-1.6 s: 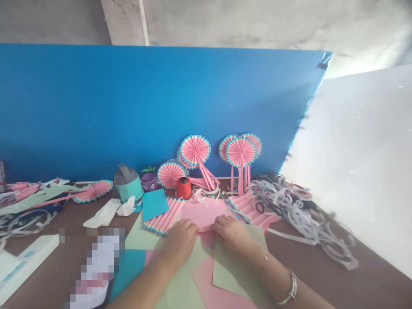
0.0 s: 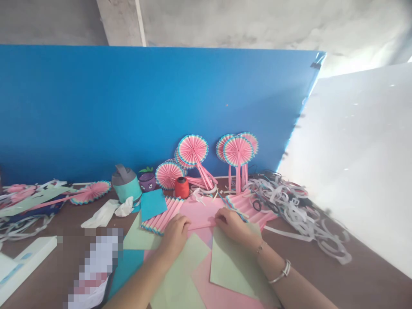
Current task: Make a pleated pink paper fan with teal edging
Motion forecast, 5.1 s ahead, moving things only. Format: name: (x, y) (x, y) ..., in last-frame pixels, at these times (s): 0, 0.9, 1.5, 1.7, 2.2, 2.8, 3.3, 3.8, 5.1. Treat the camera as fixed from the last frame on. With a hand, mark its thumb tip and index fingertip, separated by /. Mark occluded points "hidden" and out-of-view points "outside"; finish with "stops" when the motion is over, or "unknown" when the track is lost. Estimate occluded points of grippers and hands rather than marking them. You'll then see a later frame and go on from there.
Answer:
pleated pink paper with teal edging: (202, 223) (201, 222) (197, 212) (198, 214) (198, 217) (201, 226) stops
left hand: (186, 223)/(191, 226) (190, 230)/(201, 231) (187, 222)/(193, 222) (197, 220)/(200, 223) (191, 222)/(198, 218) (189, 227)/(193, 229) (185, 222)/(190, 224) (184, 223)/(190, 225) (196, 238)/(200, 228)
right hand: (220, 219)/(217, 223) (215, 228)/(210, 232) (216, 221)/(205, 217) (208, 230)/(196, 223) (211, 227)/(200, 219) (216, 225)/(209, 228) (217, 221)/(211, 224) (212, 219)/(214, 222) (216, 220)/(213, 225)

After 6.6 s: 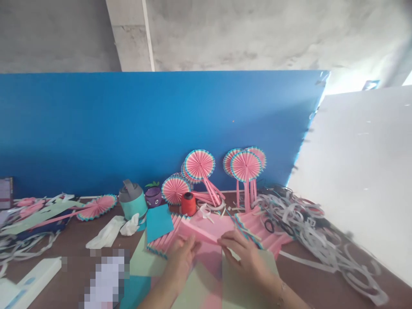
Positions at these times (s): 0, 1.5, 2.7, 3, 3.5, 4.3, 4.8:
pleated pink paper with teal edging: (203, 233) (212, 230) (207, 241) (214, 237) (207, 239) (206, 257) (207, 259)
pleated pink paper with teal edging: (167, 239) (166, 232) (183, 238) (190, 240) (191, 240) (192, 243) (196, 245)
left hand: (194, 233)/(193, 229) (179, 244)/(182, 227) unknown
right hand: (228, 246)/(218, 245) (214, 237)/(217, 246) (206, 245)/(208, 250) (210, 246)/(218, 251) (207, 245)/(208, 250) (204, 264)/(199, 267) (204, 261)/(202, 265)

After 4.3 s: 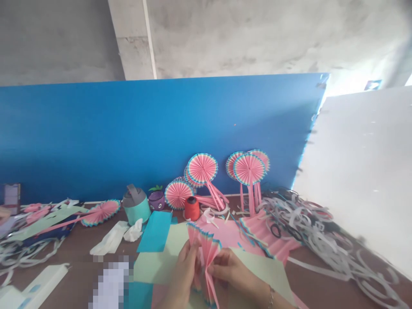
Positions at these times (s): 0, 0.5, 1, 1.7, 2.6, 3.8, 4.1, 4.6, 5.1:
pleated pink paper with teal edging: (211, 264) (212, 266) (216, 257) (218, 258) (220, 274) stops
pleated pink paper with teal edging: (196, 249) (201, 251) (199, 257) (196, 265) (210, 242) (208, 235) (208, 236) (212, 254) (211, 255)
thin white tape roll: hidden hidden hidden hidden hidden (258, 213) (258, 209) (222, 234) (221, 237)
right hand: (210, 272)/(205, 274) (209, 268)/(208, 272) (212, 255)/(212, 257) (216, 246)/(214, 231) (228, 230)/(230, 222) (257, 217)/(253, 212) (257, 215)/(249, 209) (218, 259)/(212, 238) (222, 257)/(216, 251)

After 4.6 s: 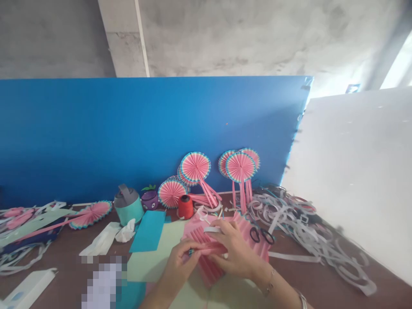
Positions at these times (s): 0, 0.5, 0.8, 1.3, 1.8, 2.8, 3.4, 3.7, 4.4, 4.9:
pleated pink paper with teal edging: (205, 250) (203, 251) (203, 247) (208, 258) (212, 261) (204, 243) (200, 243) (199, 249) (197, 244) (199, 245)
thin white tape roll: (214, 230) (213, 233) (213, 232) (214, 226) (213, 229) (217, 230) (213, 227) (202, 247) (212, 230) (208, 236)
left hand: (202, 251)/(205, 252) (200, 248)/(201, 239) (201, 251)/(198, 235) (199, 242)/(202, 243) (207, 250)/(211, 248) (191, 237)/(189, 239) (186, 245)/(187, 224) (191, 244)/(197, 235) (200, 261)/(207, 237) (192, 246)/(196, 250)
right hand: (210, 254)/(205, 235) (214, 252)/(208, 247) (213, 247)/(212, 249) (215, 241)/(208, 236) (212, 251)/(206, 248) (225, 226)/(219, 228) (218, 236)/(213, 225) (208, 261)/(201, 245) (210, 247)/(208, 254) (208, 247)/(209, 252)

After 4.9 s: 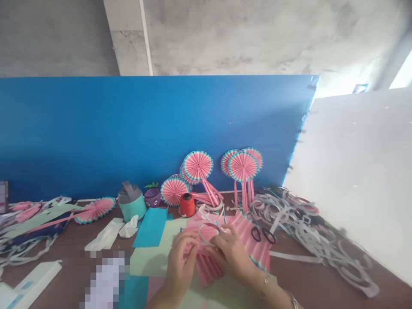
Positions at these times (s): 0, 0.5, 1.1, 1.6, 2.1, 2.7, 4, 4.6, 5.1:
thin white tape roll: (210, 233) (217, 221) (218, 221) (218, 221) (219, 220) (237, 210) (241, 223) stops
white tape backing strip: hidden (196, 227) (196, 228) (196, 229) (196, 228) (164, 215) hidden hidden hidden
left hand: (194, 243)/(197, 246) (177, 225)/(177, 228) (177, 225)/(170, 222) (178, 226)/(172, 222) (177, 226)/(173, 227) (158, 225)/(150, 223) (186, 248)/(181, 217) (189, 237)/(189, 234) (198, 242)/(196, 238)
right hand: (209, 244)/(210, 249) (223, 228)/(219, 234) (222, 228)/(222, 237) (224, 230)/(222, 238) (223, 227)/(227, 240) (237, 214)/(237, 225) (224, 228)/(221, 231) (216, 247)/(213, 252) (211, 245)/(213, 252)

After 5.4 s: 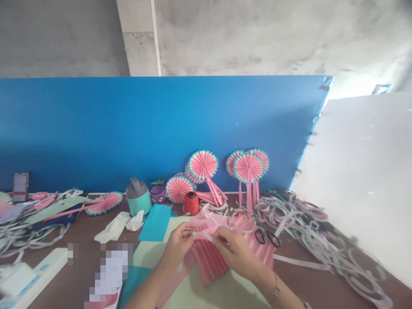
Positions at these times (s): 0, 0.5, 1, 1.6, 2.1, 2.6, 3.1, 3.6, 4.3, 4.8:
pleated pink paper with teal edging: (206, 234) (209, 238) (208, 240) (209, 241) (209, 241) (212, 231) (213, 228) stops
left hand: (199, 235)/(197, 230) (202, 242)/(202, 239) (202, 251)/(204, 242) (201, 252)/(205, 243) (207, 246)/(205, 244) (203, 241)/(204, 236) (201, 240)/(203, 234) (201, 240)/(204, 234) stops
right hand: (217, 239)/(217, 247) (213, 245)/(217, 253) (215, 248)/(218, 256) (215, 248)/(218, 255) (215, 248)/(216, 255) (218, 243)/(215, 247) (215, 242)/(210, 240) (217, 244)/(207, 242) (216, 242)/(211, 244) (217, 242)/(214, 247)

